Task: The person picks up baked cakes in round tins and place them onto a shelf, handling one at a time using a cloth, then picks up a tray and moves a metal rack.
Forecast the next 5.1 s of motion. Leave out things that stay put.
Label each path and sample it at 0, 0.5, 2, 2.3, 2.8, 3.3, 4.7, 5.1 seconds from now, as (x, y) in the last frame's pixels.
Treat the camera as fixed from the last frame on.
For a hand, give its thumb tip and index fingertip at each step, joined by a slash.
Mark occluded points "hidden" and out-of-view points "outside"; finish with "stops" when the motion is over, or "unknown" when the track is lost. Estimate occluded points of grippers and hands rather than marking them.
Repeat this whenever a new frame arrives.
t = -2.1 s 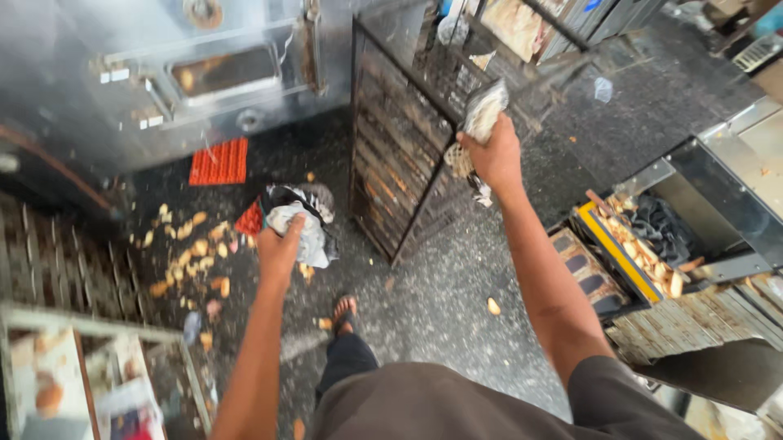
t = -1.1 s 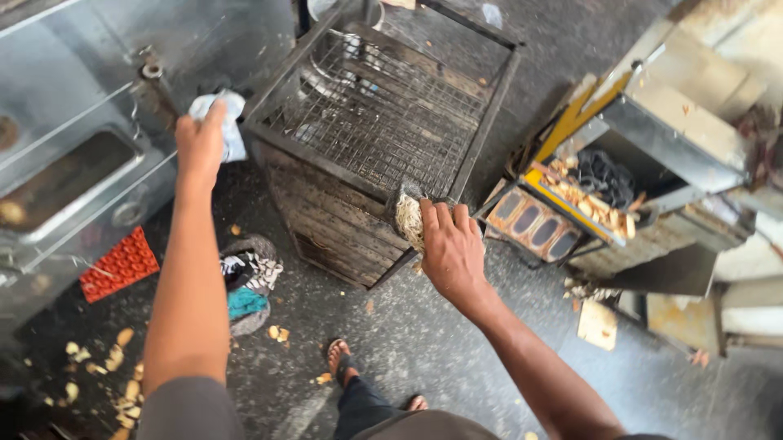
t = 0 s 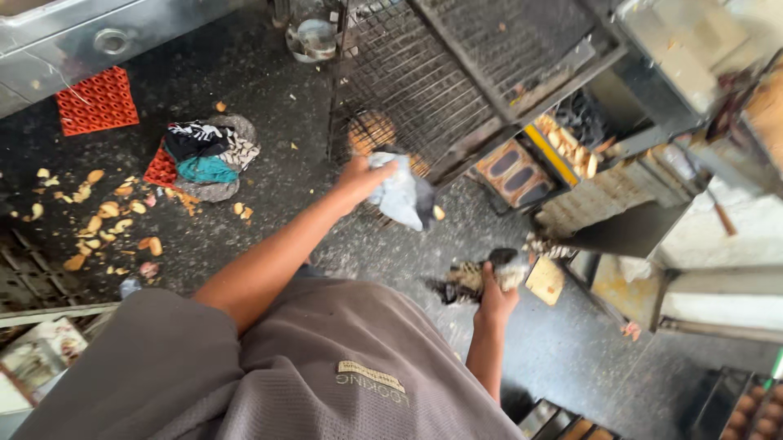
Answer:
light blue and grey cloth: (401, 189) (301, 149) (244, 158) (264, 171) (293, 190) (336, 262) (282, 389) (302, 300)
cream and black knitted cloth: (486, 276) (439, 268) (356, 157) (368, 168) (347, 237) outside outside (301, 406)
large cake in round tin: (371, 132) (371, 132) hidden (378, 138) (370, 202) (324, 434) outside outside
left hand: (396, 163)/(390, 169) (308, 153)/(308, 152) (241, 161)/(235, 163) (259, 169)/(250, 170) (287, 192)/(280, 192) (330, 254)/(328, 249) (288, 395)/(303, 376) (303, 285)/(313, 268)
right hand: (487, 264)/(500, 257) (450, 263)/(457, 261) (362, 157)/(365, 168) (371, 161)/(374, 173) (352, 231)/(355, 243) outside outside (303, 434)/(316, 426)

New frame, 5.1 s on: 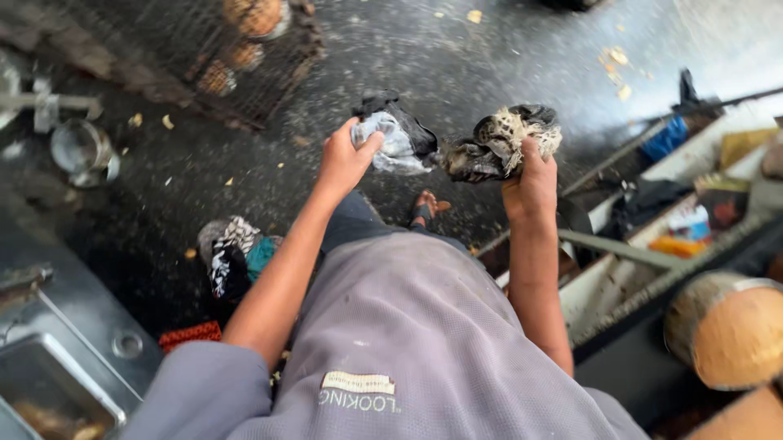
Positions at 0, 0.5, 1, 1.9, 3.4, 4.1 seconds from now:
light blue and grey cloth: (394, 138) (231, 139) (248, 115) (270, 122) (367, 101) (284, 129)
cream and black knitted cloth: (502, 142) (335, 96) (278, 41) (347, 106) (487, 197) (319, 94)
large cake in round tin: (257, 15) (257, 15) (243, 5) (317, 73) hidden hidden
left hand: (378, 133)/(361, 125) (233, 130)/(225, 129) (240, 119)/(240, 125) (264, 125)/(264, 130) (355, 89)/(347, 86) (270, 123)/(271, 126)
right hand: (529, 139)/(524, 128) (343, 86)/(341, 89) (280, 41)/(283, 39) (338, 105)/(356, 108) (503, 205)/(505, 201) (314, 96)/(320, 90)

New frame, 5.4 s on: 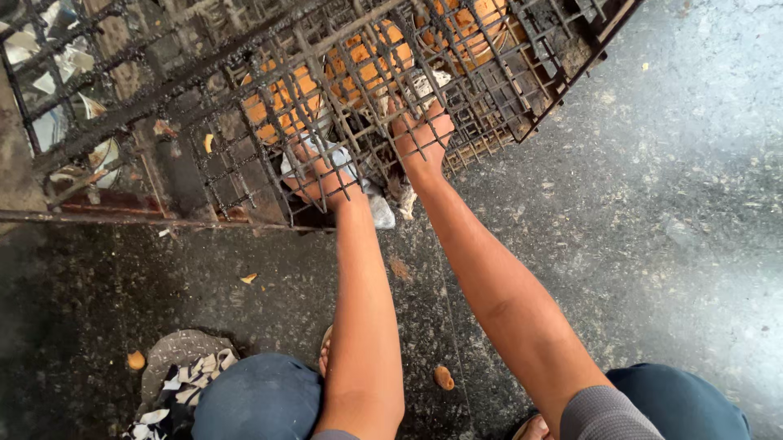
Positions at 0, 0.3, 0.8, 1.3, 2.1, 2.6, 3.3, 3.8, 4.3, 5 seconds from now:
light blue and grey cloth: (333, 174) (334, 172) (344, 170) (358, 174) (382, 207) (379, 193) (398, 231) (416, 347) outside hidden
cream and black knitted cloth: (416, 104) (424, 113) (448, 154) (491, 220) (486, 216) (486, 209) (515, 222) (603, 376) hidden hidden
small cake in round tin: (281, 101) (281, 104) (283, 104) (309, 116) (367, 146) (366, 141) (403, 175) (470, 314) outside hidden
small cake in round tin: (368, 65) (376, 82) (398, 111) (463, 158) (467, 156) (474, 151) (512, 161) (620, 293) hidden hidden
left hand: (299, 144)/(299, 144) (303, 151)/(303, 157) (311, 129)/(309, 146) (341, 155)/(345, 177) (376, 189)/(376, 192) (369, 178)/(362, 186) (400, 211)/(402, 218) (438, 336)/(410, 338) outside unknown
right hand: (395, 106)/(416, 115) (410, 110)/(425, 105) (438, 145)/(457, 134) (499, 200)/(513, 193) (497, 197)/(492, 185) (477, 192)/(485, 177) (529, 205)/(521, 197) (639, 353)/(629, 342) unknown

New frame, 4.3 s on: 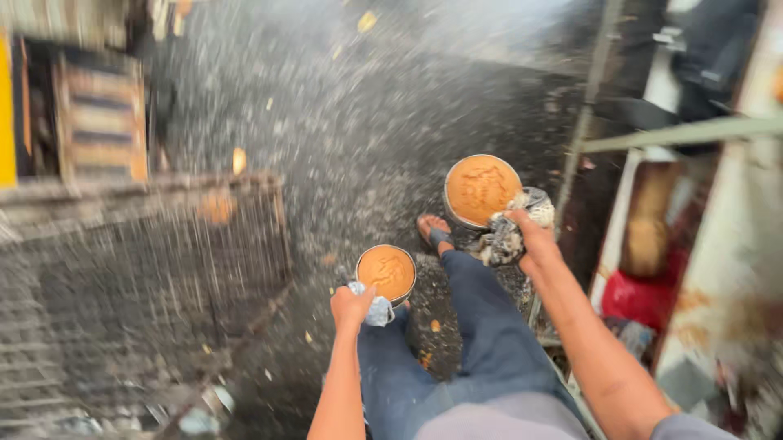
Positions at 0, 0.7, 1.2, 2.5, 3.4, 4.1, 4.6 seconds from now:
light blue and grey cloth: (371, 304) (710, 356) outside (313, 351) (325, 334) (338, 331) (337, 329)
cream and black knitted cloth: (514, 225) outside outside (272, 241) (225, 229) (278, 237) (348, 239)
small cake in round tin: (385, 273) (718, 331) outside stops
small cake in round tin: (482, 191) outside outside stops
small cake in round tin: (215, 207) (215, 207) (215, 207) (215, 207) (206, 239) (246, 242) (315, 241)
left hand: (373, 286)/(355, 294) (759, 358)/(721, 334) outside (317, 371)/(309, 372) (341, 349)/(329, 346) stops
right hand: (509, 214)/(511, 203) outside outside (271, 247)/(273, 242) (224, 235)/(228, 224) (269, 245)/(274, 228) (338, 242)/(341, 235)

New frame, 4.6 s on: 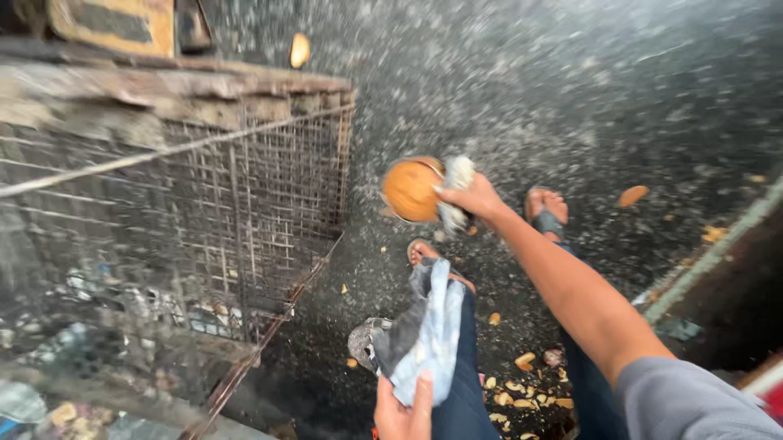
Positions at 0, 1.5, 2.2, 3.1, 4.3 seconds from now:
light blue and grey cloth: (420, 336) outside hidden outside outside
cream and black knitted cloth: (455, 192) outside outside outside outside
small cake in round tin: (414, 189) outside outside hidden hidden
left hand: (425, 375)/(407, 355) outside unknown
right hand: (440, 194)/(444, 181) outside outside outside outside

